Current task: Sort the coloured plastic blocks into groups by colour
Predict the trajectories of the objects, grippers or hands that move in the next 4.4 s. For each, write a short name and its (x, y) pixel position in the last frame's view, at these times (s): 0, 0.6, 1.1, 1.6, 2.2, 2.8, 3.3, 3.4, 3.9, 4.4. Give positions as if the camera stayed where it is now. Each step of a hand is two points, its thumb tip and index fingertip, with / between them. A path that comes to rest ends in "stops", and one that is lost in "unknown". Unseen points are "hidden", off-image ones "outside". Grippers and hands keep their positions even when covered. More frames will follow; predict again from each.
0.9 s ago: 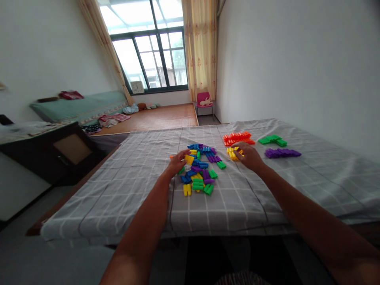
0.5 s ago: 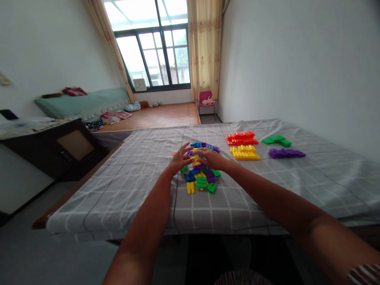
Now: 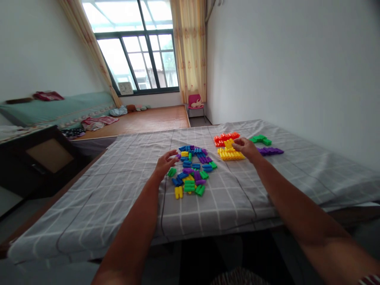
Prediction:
yellow plastic block: (185, 154) (185, 154) (185, 154) (183, 156) (205, 165) (207, 162) (206, 165) (206, 165) (207, 165) (221, 142)
left hand: (180, 158)/(178, 151) (178, 157)/(177, 154) (172, 158)/(173, 155) stops
right hand: (230, 145)/(232, 144) (227, 151)/(231, 151) (192, 153)/(189, 151) (184, 155)/(182, 154) (205, 154)/(201, 155) (204, 166)/(203, 159) (209, 162)/(203, 161) (210, 166)/(202, 165) (208, 169)/(203, 163) (216, 148)/(220, 145)

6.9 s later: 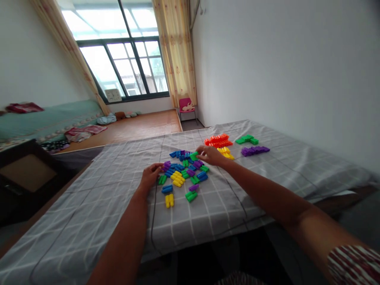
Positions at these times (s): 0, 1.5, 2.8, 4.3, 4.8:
green plastic block: (194, 156) (238, 140) hidden hidden hidden
green plastic block: (185, 174) (185, 174) (185, 174) (245, 140) hidden
right hand: (197, 157)/(197, 154) (229, 136)/(231, 137) (187, 179)/(183, 173) (235, 139)/(236, 137) (204, 173)/(202, 169)

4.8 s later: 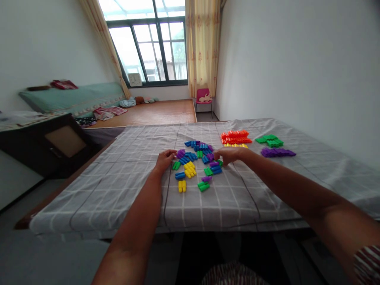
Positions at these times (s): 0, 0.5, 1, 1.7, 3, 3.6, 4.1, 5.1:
green plastic block: (220, 162) (242, 142) hidden hidden hidden hidden hidden hidden
green plastic block: (208, 171) (208, 171) (208, 171) (208, 171) (208, 171) (204, 171) (250, 136) hidden
right hand: (218, 166)/(215, 162) (243, 147)/(242, 143) unknown

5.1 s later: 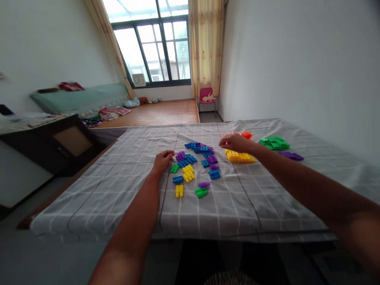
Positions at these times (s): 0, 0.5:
right hand: (223, 148)/(221, 148) (175, 169)/(169, 171)

